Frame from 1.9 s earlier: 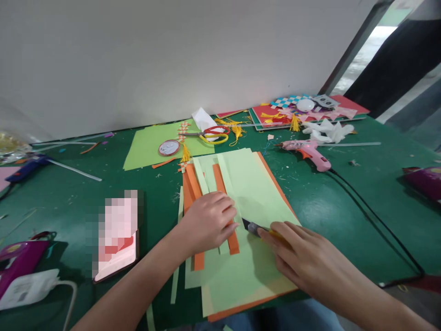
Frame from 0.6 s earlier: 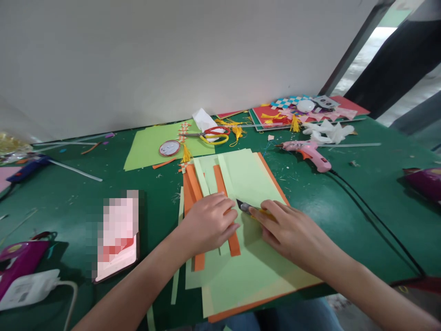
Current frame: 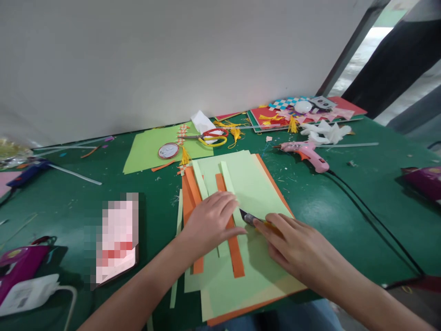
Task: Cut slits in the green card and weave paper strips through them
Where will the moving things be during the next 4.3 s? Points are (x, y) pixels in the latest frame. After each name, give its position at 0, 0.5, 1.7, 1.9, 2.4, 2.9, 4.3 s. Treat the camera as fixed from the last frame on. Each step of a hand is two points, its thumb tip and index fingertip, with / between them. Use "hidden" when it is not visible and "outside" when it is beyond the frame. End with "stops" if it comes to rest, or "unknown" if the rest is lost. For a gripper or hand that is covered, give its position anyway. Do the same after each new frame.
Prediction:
yellow utility knife: (268, 227) (265, 221) (270, 225) (269, 224) (263, 211) (264, 211) (259, 200)
orange paper strip: (229, 223) (229, 224) (240, 243) (240, 243) (240, 243) (243, 250) (246, 256)
light green paper strip: (235, 204) (235, 203) (239, 214) (240, 215) (240, 215) (243, 219) (245, 223)
left hand: (250, 234)/(239, 207) (246, 232)/(237, 197) (252, 238)/(234, 210) (252, 238)/(233, 209) (246, 235)/(233, 210) (255, 248)/(237, 210) (245, 228)/(234, 203)
right hand: (272, 238)/(253, 221) (267, 229)/(251, 214) (271, 235)/(254, 219) (269, 233)/(254, 217) (264, 216)/(249, 203) (264, 217)/(249, 205) (256, 205)/(244, 193)

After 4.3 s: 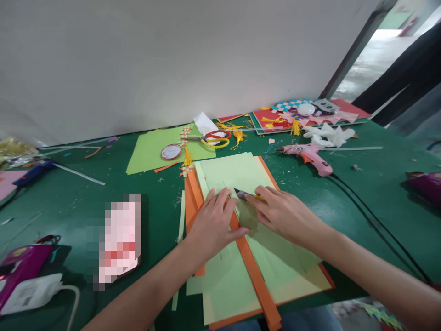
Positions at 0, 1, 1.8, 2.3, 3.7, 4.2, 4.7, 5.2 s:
yellow utility knife: (262, 202) (263, 183) (267, 188) stops
orange paper strip: (249, 259) (248, 257) (235, 225) stops
light green paper strip: (207, 199) (207, 199) (209, 200) (209, 198) (200, 174) (232, 189) (239, 208) (240, 204)
left hand: (248, 231)/(237, 205) (253, 232)/(236, 204) (215, 192)/(214, 186) (211, 197)/(211, 189) (202, 184)/(202, 169) (225, 198)/(224, 183) (212, 192)/(219, 186) (222, 201)/(231, 198)
right hand: (259, 208)/(247, 196) (259, 186)/(250, 175) (237, 262)/(231, 233) (221, 250)/(216, 222) (217, 259)/(220, 234) (230, 210)/(247, 226) (243, 213)/(254, 225) (244, 208)/(258, 221)

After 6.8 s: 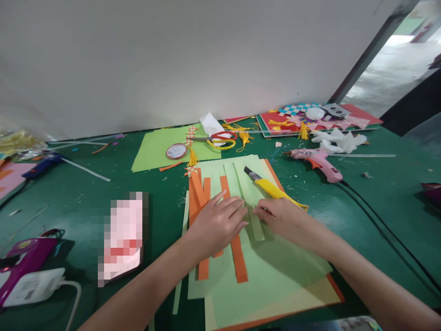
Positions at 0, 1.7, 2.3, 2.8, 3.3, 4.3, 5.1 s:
yellow utility knife: (274, 190) (274, 190) (274, 190) (274, 190) (274, 190) (298, 238) (297, 245)
left hand: (247, 222)/(247, 211) (256, 244)/(258, 230) (257, 246)/(259, 231) (257, 246)/(259, 230) (256, 242)/(257, 230) (255, 242)/(257, 221) (255, 241)/(257, 222)

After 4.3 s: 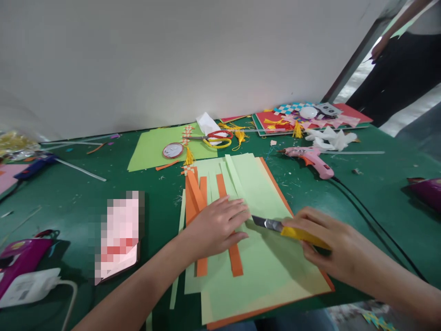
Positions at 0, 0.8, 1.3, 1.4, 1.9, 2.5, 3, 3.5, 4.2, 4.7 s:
yellow utility knife: (291, 232) (289, 239) (289, 238) (290, 238) (284, 242) (284, 247) (280, 234) (276, 221) (283, 241) (280, 239)
left hand: (249, 236)/(251, 216) (249, 236)/(252, 217) (248, 236)/(251, 217) (249, 236)/(251, 217) (248, 235)/(251, 217) (248, 233)/(250, 217) (248, 234)/(250, 217) (247, 233)/(249, 218) (257, 232)/(252, 211) (256, 233)/(249, 205)
right hand: (308, 239)/(283, 226) (305, 243)/(285, 236) unknown

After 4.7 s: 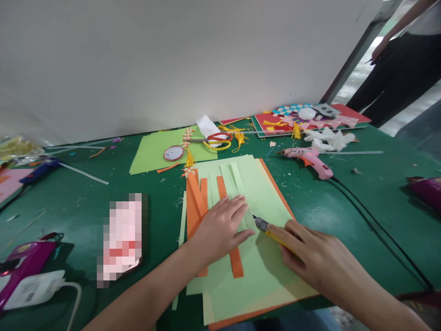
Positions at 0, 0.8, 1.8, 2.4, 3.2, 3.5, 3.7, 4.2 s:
yellow utility knife: (280, 239) (275, 223) (272, 214) (275, 225) (271, 210) (270, 209) (272, 213) (273, 223)
light green paper strip: (243, 200) (243, 200) (245, 203) (245, 212) (245, 212) (245, 212) (249, 219) (253, 232)
left hand: (256, 234)/(249, 206) (256, 233)/(250, 206) (257, 237)/(252, 211) (257, 231)/(249, 204) (250, 223)/(245, 201) (253, 227)/(247, 202) (256, 232)/(250, 206) (255, 228)/(245, 202)
right hand: (287, 243)/(269, 228) (281, 225)/(266, 215) (277, 217)/(263, 206) (279, 228)/(264, 214) (275, 213)/(260, 201) (274, 211)/(259, 199) (276, 217)/(262, 205) (279, 227)/(262, 214)

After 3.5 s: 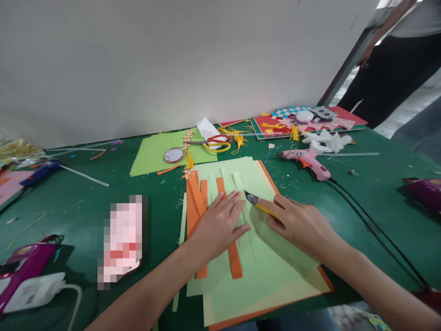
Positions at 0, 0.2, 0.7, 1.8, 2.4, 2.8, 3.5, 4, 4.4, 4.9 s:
yellow utility knife: (269, 210) (271, 214) (272, 223) (265, 205) (260, 198) (265, 189) stops
light green paper strip: (245, 213) (248, 219) (252, 232) (252, 233) (251, 233) (252, 234) hidden hidden hidden hidden
orange paper strip: (203, 213) (203, 213) (203, 213) (203, 213) (203, 213) (203, 213) (203, 217) (209, 210) (233, 205) (248, 182)
left hand: (252, 227)/(246, 203) (255, 232)/(249, 207) (254, 229)/(244, 203) (253, 230)/(242, 203) (253, 229)/(242, 203) (250, 224)/(241, 201) (198, 187)/(197, 181) (208, 187)/(210, 178) (226, 196)/(224, 185) (239, 216)/(249, 205)
right hand: (273, 212)/(259, 200) (275, 217)/(262, 206) (278, 228)/(261, 215) (267, 206)/(253, 194) (263, 201)/(251, 192) (262, 204)/(254, 193) (239, 205)/(233, 198) (240, 206)/(234, 207) (236, 209)/(247, 223) (251, 191)/(256, 203)

